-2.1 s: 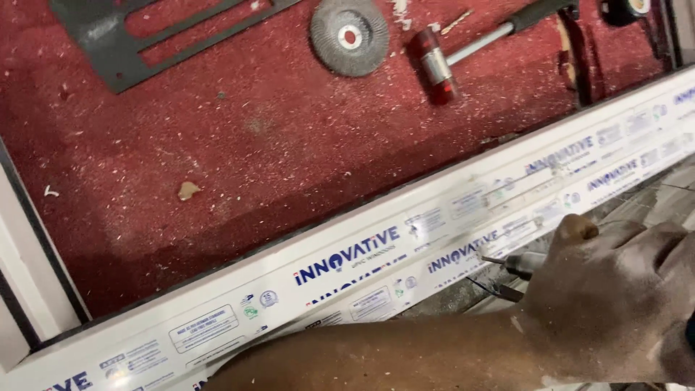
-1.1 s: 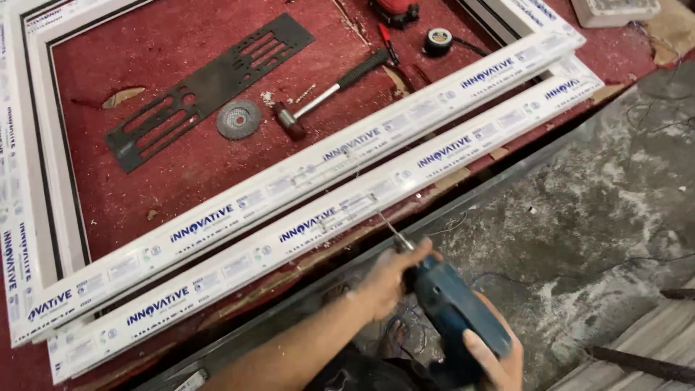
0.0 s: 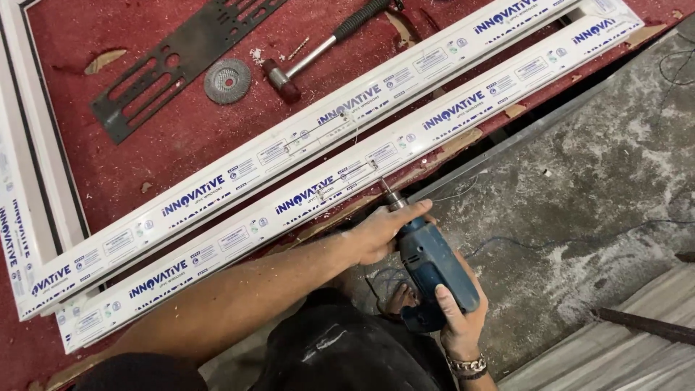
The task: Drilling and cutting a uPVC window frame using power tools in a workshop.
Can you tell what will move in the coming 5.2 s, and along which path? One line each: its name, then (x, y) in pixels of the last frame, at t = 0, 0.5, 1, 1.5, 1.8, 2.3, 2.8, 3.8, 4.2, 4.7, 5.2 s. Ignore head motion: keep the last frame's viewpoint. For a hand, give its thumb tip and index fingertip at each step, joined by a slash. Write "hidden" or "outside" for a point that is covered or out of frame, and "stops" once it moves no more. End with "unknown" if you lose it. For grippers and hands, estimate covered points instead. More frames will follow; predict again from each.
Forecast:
blue corded electric drill: (432, 265) (430, 269) (431, 278) (428, 278) (424, 278) (432, 283) (433, 284) (423, 288) (428, 288) stops
left hand: (425, 207)/(429, 225) (421, 229)/(438, 241) (410, 243)/(437, 253) (409, 247)/(432, 260) (412, 241)/(439, 249) (418, 248)/(438, 257) (418, 248)/(438, 254) (422, 244)/(438, 264) (422, 237)/(441, 266) stops
right hand: (440, 288)/(454, 258) (433, 291)/(452, 262) (431, 302)/(455, 271) (427, 304)/(452, 274) (429, 305)/(453, 277) (433, 313)/(454, 286) (433, 314)/(457, 287) (426, 315)/(450, 292) (431, 317)/(453, 293) (439, 316)/(450, 290) (440, 319)/(449, 292)

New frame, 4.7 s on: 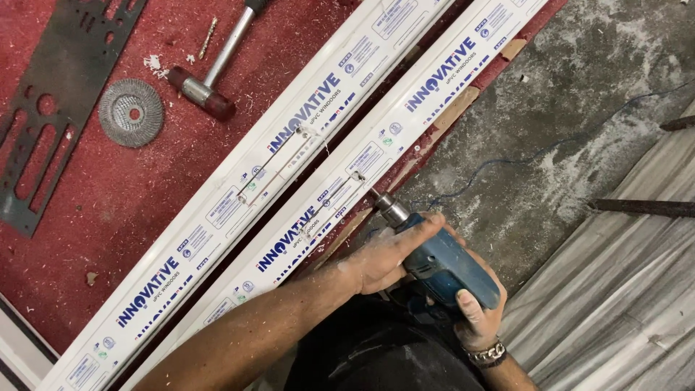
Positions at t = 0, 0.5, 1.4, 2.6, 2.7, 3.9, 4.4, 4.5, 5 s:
blue corded electric drill: (444, 267) (447, 268) (445, 275) (415, 285) (415, 286) (550, 240) (578, 162) (569, 153) (475, 97)
white uPVC window frame: (267, 163) (267, 163) (267, 163) (267, 163) (267, 163) (266, 155) (196, 186) (174, 237) (174, 237)
left hand: (432, 221)/(456, 240) (430, 222)/(453, 238) (430, 243)/(446, 245) (393, 253)/(408, 246) (393, 253)/(408, 246) (313, 191)/(243, 148) (346, 155)/(334, 81) (367, 150)/(393, 79) (417, 203)/(475, 78)
right hand: (466, 294)/(461, 254) (467, 297)/(462, 256) (462, 301)/(467, 260) (436, 309)/(424, 267) (437, 309)/(424, 268) (606, 265)/(549, 222) (610, 202)/(613, 133) (600, 191)/(606, 116) (439, 145)/(486, 53)

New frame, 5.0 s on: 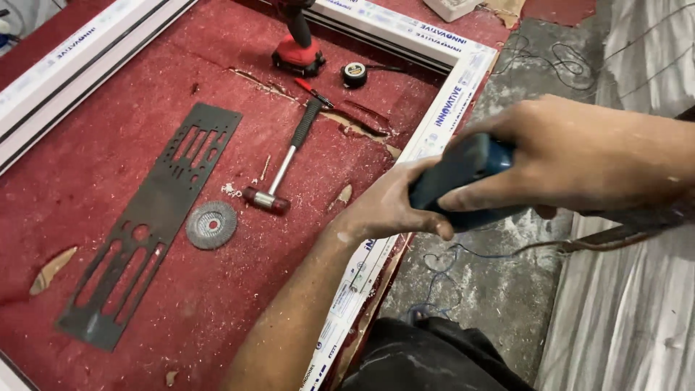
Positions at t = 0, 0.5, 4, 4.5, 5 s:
blue corded electric drill: (465, 179) (396, 185) (442, 195) (454, 197) (450, 175)
left hand: (449, 240)/(457, 171) (396, 210)/(400, 180) (448, 194)/(409, 154) (484, 223)/(428, 164) (465, 226)/(395, 164)
right hand: (460, 200)/(464, 159) (359, 193)/(412, 176) unknown

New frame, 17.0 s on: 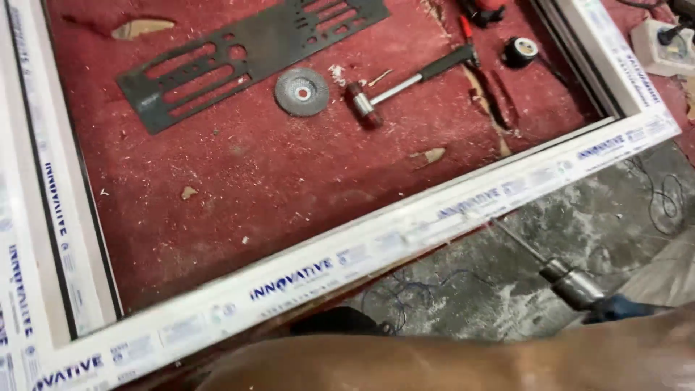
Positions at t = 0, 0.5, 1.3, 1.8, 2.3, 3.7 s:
blue corded electric drill: hidden (517, 365) (480, 351) (464, 340) (466, 347) (449, 352)

